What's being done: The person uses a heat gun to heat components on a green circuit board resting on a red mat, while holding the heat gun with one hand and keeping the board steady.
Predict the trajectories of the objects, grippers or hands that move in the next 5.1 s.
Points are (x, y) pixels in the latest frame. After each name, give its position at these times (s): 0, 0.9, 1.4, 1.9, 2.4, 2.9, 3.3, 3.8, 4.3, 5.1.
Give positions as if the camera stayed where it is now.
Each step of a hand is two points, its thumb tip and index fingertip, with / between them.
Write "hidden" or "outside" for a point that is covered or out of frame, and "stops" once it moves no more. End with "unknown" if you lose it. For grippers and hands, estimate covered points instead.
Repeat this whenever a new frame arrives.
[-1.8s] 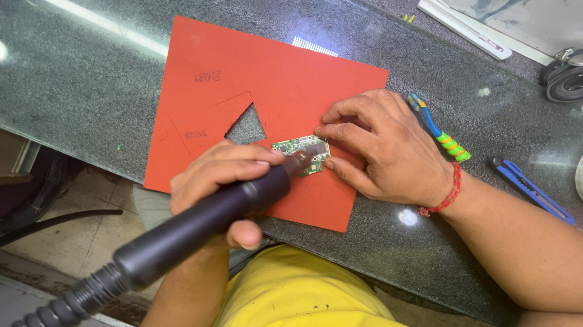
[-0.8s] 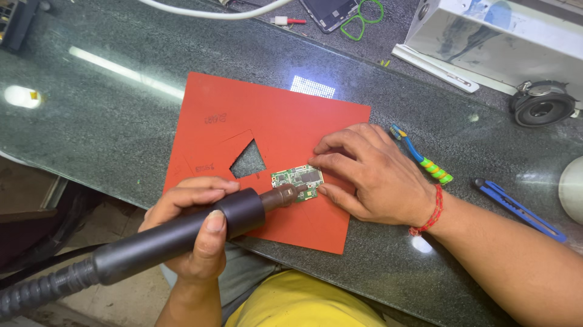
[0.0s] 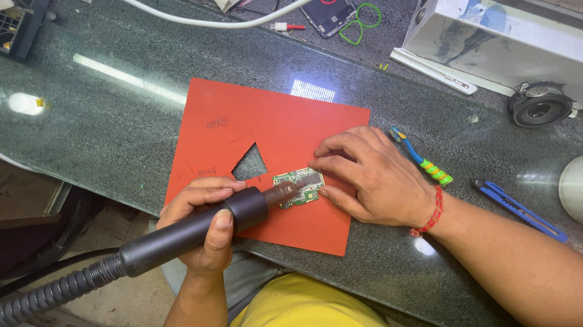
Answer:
black heat gun with hose: (196, 231) (202, 229) (209, 228) (211, 231) (208, 234) (209, 229) (212, 228) (197, 227) (183, 219) (154, 198)
left hand: (226, 213)/(223, 193) (234, 211)/(227, 190) (244, 211)/(235, 189) (246, 214)/(237, 191) (243, 216)/(234, 195) (242, 215)/(234, 190) (237, 225)/(241, 192) (213, 220)/(226, 191) (193, 210)/(211, 182) (172, 165)/(179, 161)
right hand: (325, 192)/(319, 167) (325, 192)/(319, 167) (324, 192)/(318, 167) (324, 192)/(318, 165) (325, 190)/(319, 163) (324, 192)/(315, 164) (324, 188)/(313, 161) (329, 181)/(322, 140) (325, 186)/(314, 149) (321, 188)/(310, 153)

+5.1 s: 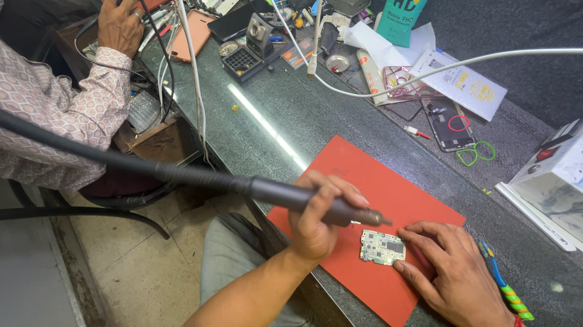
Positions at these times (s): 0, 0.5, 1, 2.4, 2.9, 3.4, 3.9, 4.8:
black heat gun with hose: (302, 201) (316, 205) (313, 222) (306, 221) (317, 225) (320, 234) (317, 238) (324, 235)
left hand: (330, 186)/(332, 186) (345, 198)/(350, 207) (345, 214)/(351, 217) (340, 221)/(346, 219) (354, 227)/(357, 225) (360, 238)/(362, 230) (358, 247)/(358, 237) (367, 241)/(363, 231)
right hand: (400, 266)/(402, 233) (403, 267)/(403, 237) (403, 267)/(402, 238) (402, 270)/(400, 242) (401, 271)/(399, 242) (400, 274)/(399, 243) (402, 271)/(403, 245) (402, 274)/(403, 246)

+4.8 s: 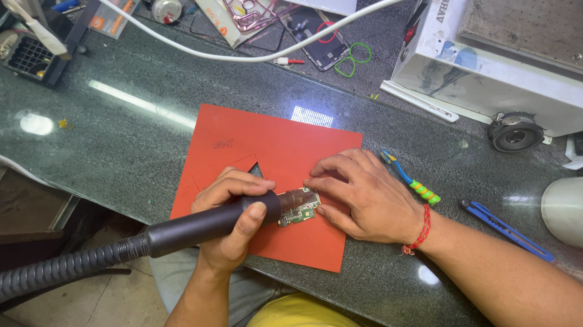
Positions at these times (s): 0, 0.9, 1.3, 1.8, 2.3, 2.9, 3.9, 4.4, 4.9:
black heat gun with hose: (215, 223) (225, 221) (219, 219) (220, 225) (217, 224) (211, 221) (212, 223) (220, 230) (223, 232)
left hand: (263, 206)/(262, 193) (271, 208)/(270, 195) (266, 205)/(265, 191) (268, 212)/(267, 196) (264, 209)/(264, 192) (258, 203)/(260, 190) (259, 202)/(259, 191) (269, 215)/(268, 200) (275, 217)/(271, 202)

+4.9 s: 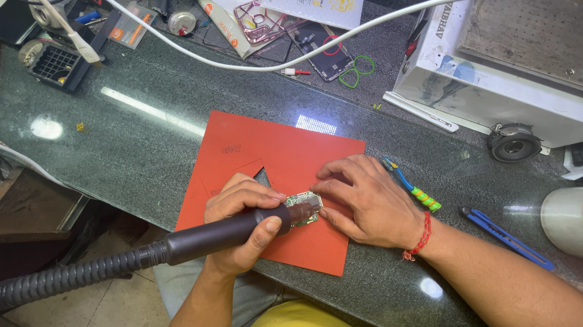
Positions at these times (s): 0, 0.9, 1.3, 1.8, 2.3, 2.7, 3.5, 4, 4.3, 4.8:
black heat gun with hose: (230, 233) (229, 227) (234, 231) (222, 232) (230, 229) (229, 235) (234, 233) (221, 233) (216, 233) (216, 236)
left hand: (279, 220)/(276, 206) (278, 212)/(273, 195) (284, 220)/(279, 201) (268, 213)/(267, 203) (279, 214)/(273, 197) (277, 221)/(273, 206) (283, 222)/(279, 204) (267, 213)/(265, 203) (264, 210)/(261, 200) (262, 215)/(261, 207)

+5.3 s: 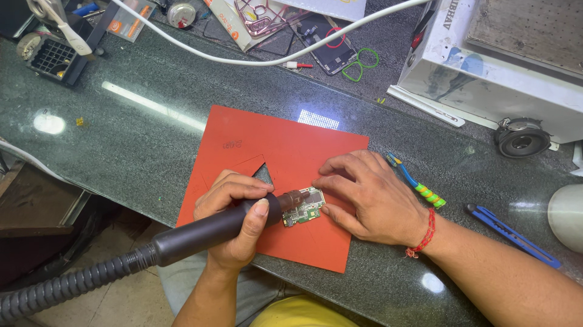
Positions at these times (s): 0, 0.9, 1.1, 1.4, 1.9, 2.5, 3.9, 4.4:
black heat gun with hose: (220, 229) (220, 238) (217, 231) (218, 233) (217, 245) (204, 239) (222, 237) (224, 232)
left hand: (266, 204)/(262, 196) (269, 216)/(267, 204) (263, 206)/(261, 198) (264, 206)/(259, 198) (267, 229)/(268, 212) (253, 218)/(254, 206) (267, 221)/(267, 203) (260, 220)/(263, 211)

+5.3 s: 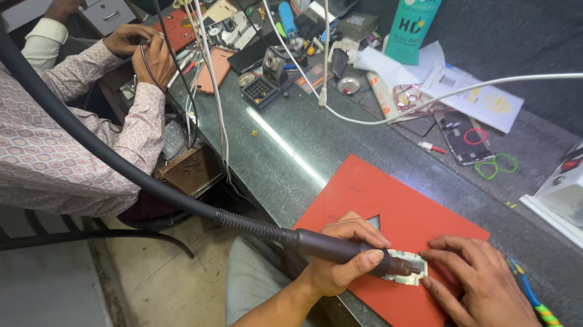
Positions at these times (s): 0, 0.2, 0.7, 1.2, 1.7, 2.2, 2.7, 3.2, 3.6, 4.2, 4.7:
left hand: (379, 255)/(381, 248) (379, 270)/(382, 259) (377, 266)/(380, 254) (377, 256)/(381, 248) (373, 256)/(381, 242) (375, 258)/(383, 244) (377, 258)/(381, 245) (381, 266)/(384, 250) (380, 254)/(378, 240) (384, 251)/(379, 237) (393, 264)/(388, 244)

